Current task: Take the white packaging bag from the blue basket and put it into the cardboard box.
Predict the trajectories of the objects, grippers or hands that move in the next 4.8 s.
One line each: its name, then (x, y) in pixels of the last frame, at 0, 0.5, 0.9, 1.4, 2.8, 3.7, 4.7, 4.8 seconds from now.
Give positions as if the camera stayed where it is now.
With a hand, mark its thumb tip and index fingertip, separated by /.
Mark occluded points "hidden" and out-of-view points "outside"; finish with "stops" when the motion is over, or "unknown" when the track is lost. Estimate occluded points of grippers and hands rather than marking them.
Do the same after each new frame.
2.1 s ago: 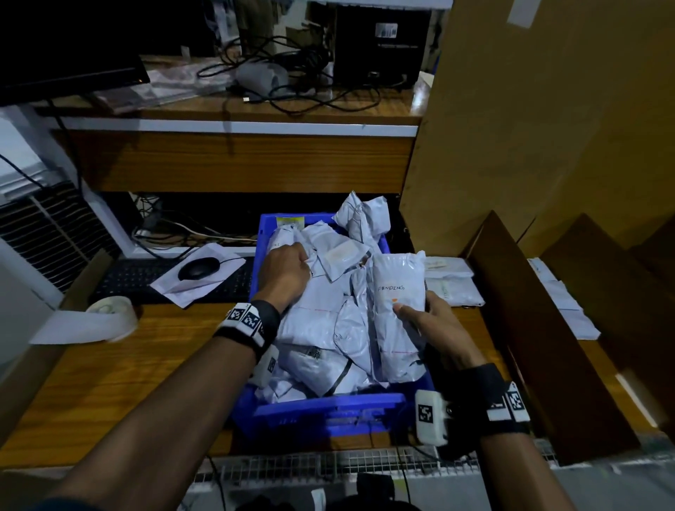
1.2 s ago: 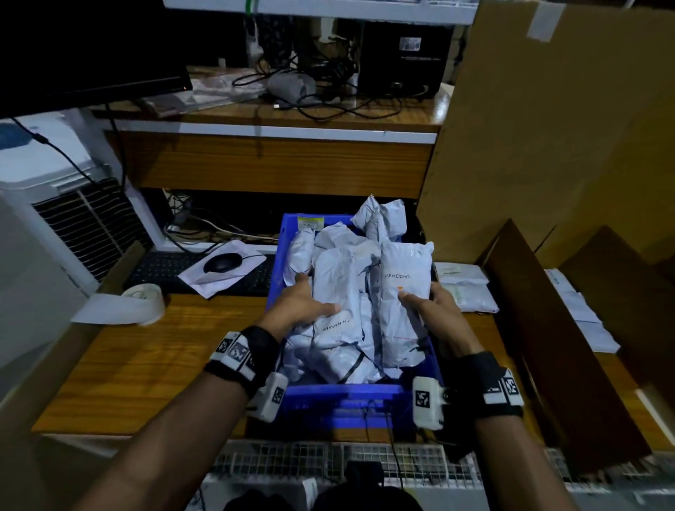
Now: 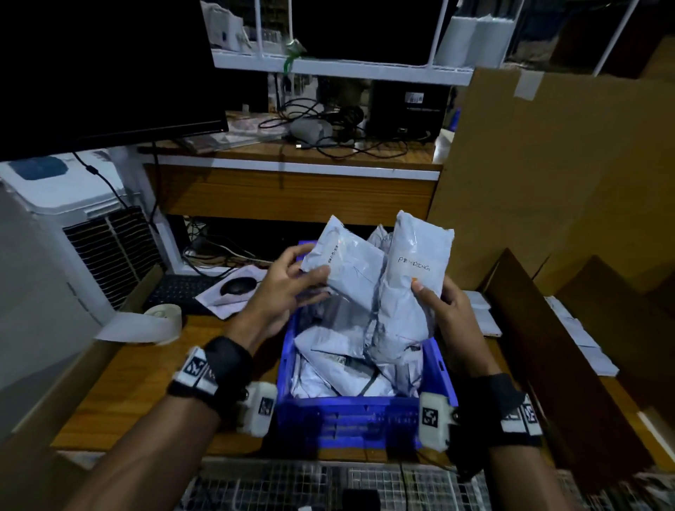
white packaging bag marked PENDING: (409, 287) (417, 328) (472, 372) (613, 399) (453, 289) (462, 291) stops
white packaging bag marked IN PROGRESS: (346, 263) (351, 287) (387, 344) (472, 361) (428, 308) (503, 295) (625, 335) (617, 333)
left hand: (326, 268)/(318, 251) (333, 288)/(330, 270) (367, 321)/(364, 296) (465, 321)/(456, 300) (429, 270)/(425, 270) (498, 259)/(481, 251) (580, 326)/(557, 301) (578, 323)/(553, 293)
right hand: (415, 283)/(412, 268) (423, 329)/(420, 310) (483, 373)/(480, 348) (636, 392)/(651, 369) (448, 289)/(445, 275) (527, 261)/(521, 243) (625, 357)/(630, 305) (616, 355)/(620, 307)

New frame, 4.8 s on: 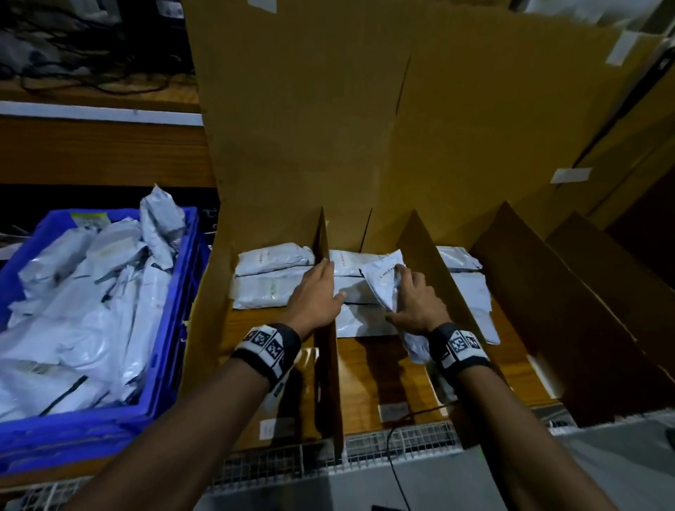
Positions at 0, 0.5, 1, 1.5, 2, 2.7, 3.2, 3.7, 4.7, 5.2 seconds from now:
white packaging bag marked IN PROGRESS: (392, 295) (368, 262) (367, 256) (367, 260) stops
white packaging bag marked PENDING in red: hidden hidden hidden hidden hidden (49, 322) (49, 322) (49, 322) (6, 298) outside
left hand: (345, 289)/(331, 258) (343, 269)/(334, 236) (337, 274)/(334, 235) (343, 266)/(334, 237) (288, 355)/(284, 332) (43, 446)/(58, 407) (28, 416)/(40, 412) (26, 376)/(39, 333) outside outside
right hand: (383, 319)/(398, 267) (366, 293)/(372, 253) (361, 273)/(348, 250) (360, 278)/(350, 258) (363, 318)/(355, 311) (103, 443)/(109, 415) (96, 377)/(126, 345) (89, 366)/(126, 340) (53, 320)/(47, 307) (18, 304)/(28, 291)

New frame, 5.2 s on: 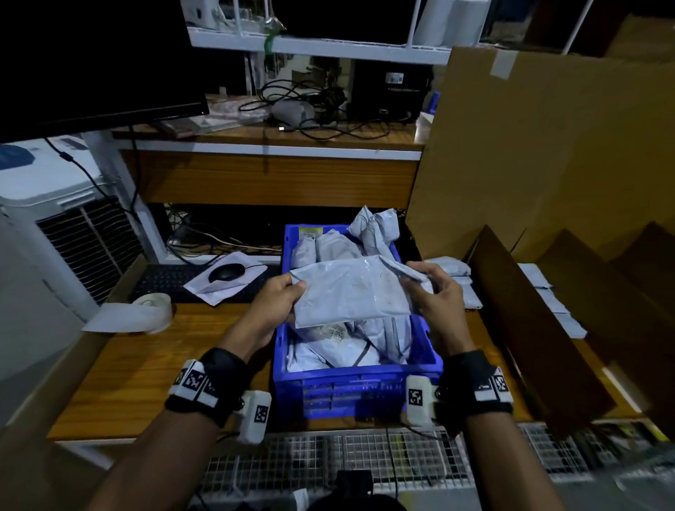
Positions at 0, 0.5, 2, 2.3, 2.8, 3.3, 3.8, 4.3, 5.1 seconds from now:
white packaging bag marked PENDING in red: (356, 291) (358, 313) (420, 305) (429, 295) (422, 279) (397, 309) (414, 292) (454, 245) (404, 268)
flat white packaging bag marked PENDING: (337, 247) (337, 247) (343, 260) (351, 272) (346, 337) (340, 311) (364, 332) (358, 268) (333, 276)
left hand: (303, 283)/(312, 286) (355, 287)/(348, 272) (339, 268)/(335, 275) (343, 294)/(346, 291) (319, 288)/(330, 294) (326, 269)/(331, 258) (345, 336)/(372, 308) (336, 263)/(337, 260) (322, 265)/(326, 255)
right hand: (406, 276)/(405, 269) (384, 260)/(388, 285) (432, 296)/(433, 286) (443, 287)/(444, 277) (435, 271)/(435, 263) (408, 295)/(406, 288) (429, 282)/(428, 273) (467, 258)/(466, 246) (426, 271)/(416, 257)

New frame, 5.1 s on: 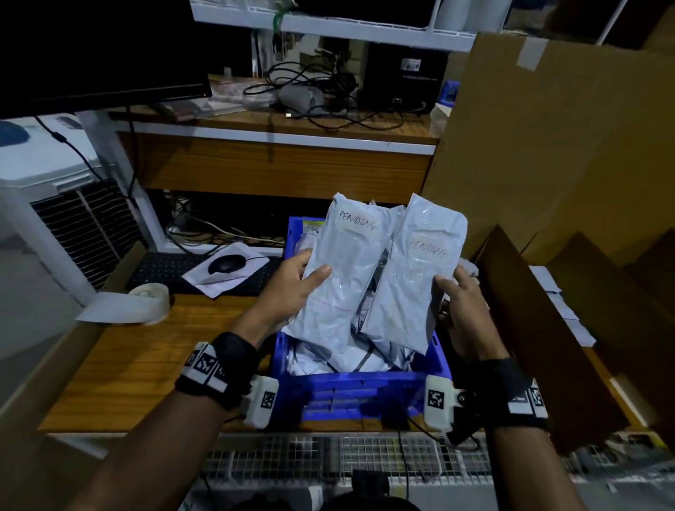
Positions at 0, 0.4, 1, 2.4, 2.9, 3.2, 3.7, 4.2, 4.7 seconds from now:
white packaging bag marked PENDING in red: (416, 273) (474, 342) (637, 411) (484, 314) (483, 317) (485, 316) (575, 293) stops
flat white packaging bag marked PENDING: (337, 274) (382, 320) (467, 348) (436, 271) (433, 273) (438, 274) (467, 267) (465, 281) (458, 327)
left hand: (327, 266)/(332, 255) (367, 307)/(373, 292) (469, 332)/(469, 325) (438, 257)/(433, 254) (436, 260)/(428, 255) (441, 261)/(434, 257) (468, 264)/(463, 254) (441, 266)/(437, 257) (423, 290)/(424, 264)
right hand: (438, 277)/(428, 261) (504, 339)/(497, 327) (627, 398)/(611, 368) (469, 321)/(455, 303) (448, 340)/(443, 321) (453, 339)/(444, 320) (481, 271)/(492, 243) (475, 308)/(484, 272) (464, 343)/(456, 303)

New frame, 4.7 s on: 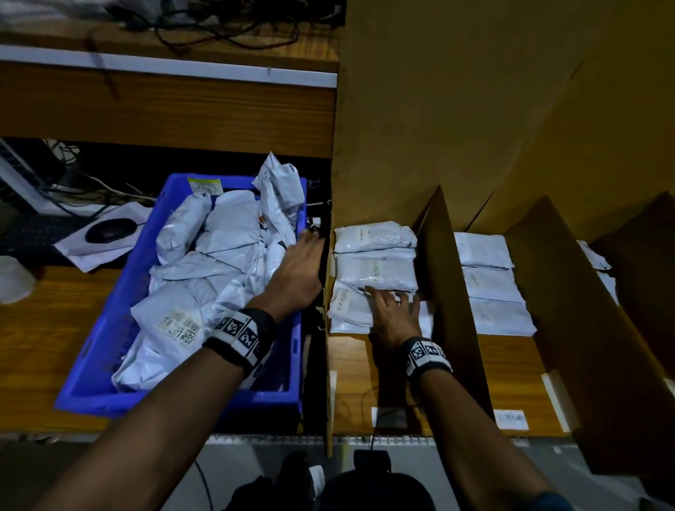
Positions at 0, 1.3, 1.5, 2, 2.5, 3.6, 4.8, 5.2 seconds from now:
flat white packaging bag marked PENDING: (374, 311) (391, 317) stops
crumpled white packaging bag marked PENDING: hidden hidden hidden (225, 326) (235, 322) (193, 311) (200, 320) (201, 331)
left hand: (316, 273)/(322, 240) (301, 268)/(314, 250) (285, 265)/(288, 253) (201, 335)/(199, 312) (236, 315)/(224, 284) (146, 357)/(138, 367) (163, 266)/(155, 240) (158, 263)/(157, 248)
right hand: (373, 332)/(371, 285) (362, 292)/(350, 276) (328, 305)/(317, 293) (265, 365)/(275, 336) (265, 340)/(287, 314) (221, 288)/(214, 298) (205, 347)/(221, 322) (199, 326)/(218, 304)

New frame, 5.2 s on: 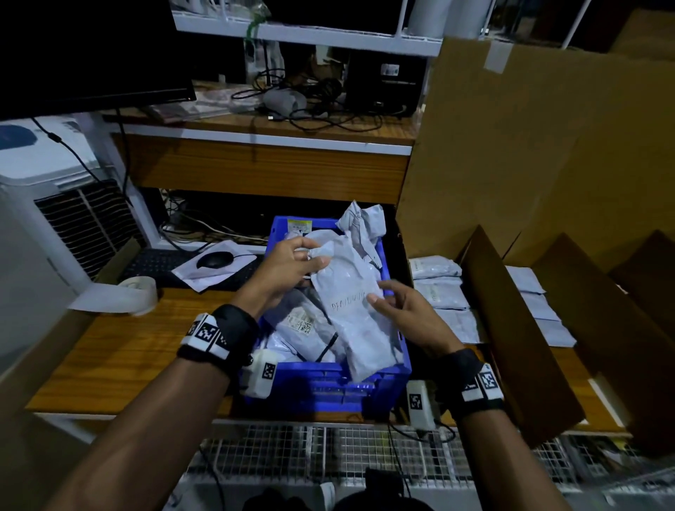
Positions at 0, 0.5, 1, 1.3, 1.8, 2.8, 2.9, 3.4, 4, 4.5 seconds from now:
crumpled white packaging bag marked PENDING: (353, 306) (337, 316) (349, 322) (349, 325) (343, 301) (414, 301) (413, 300) (412, 286) (393, 284) (399, 290)
long white packaging bag marked PENDING: hidden hidden hidden hidden hidden (366, 301) (366, 301) (340, 266) (330, 271) (348, 289)
left hand: (328, 258)/(321, 250) (330, 255)/(324, 249) (325, 254)/(323, 256) (329, 250)/(332, 250) (325, 253)/(322, 250) (372, 296)/(345, 303) (371, 300)/(349, 301) (328, 250)/(336, 249) (319, 258)/(330, 252) (363, 273)/(361, 261)
right hand: (369, 293)/(367, 286) (371, 256)/(374, 270) (367, 258)/(376, 273) (372, 255)/(378, 270) (340, 326)/(341, 299) (419, 287)/(418, 283) (418, 285)/(418, 282) (425, 276)/(419, 269) (407, 275)/(399, 266) (415, 279)/(411, 271)

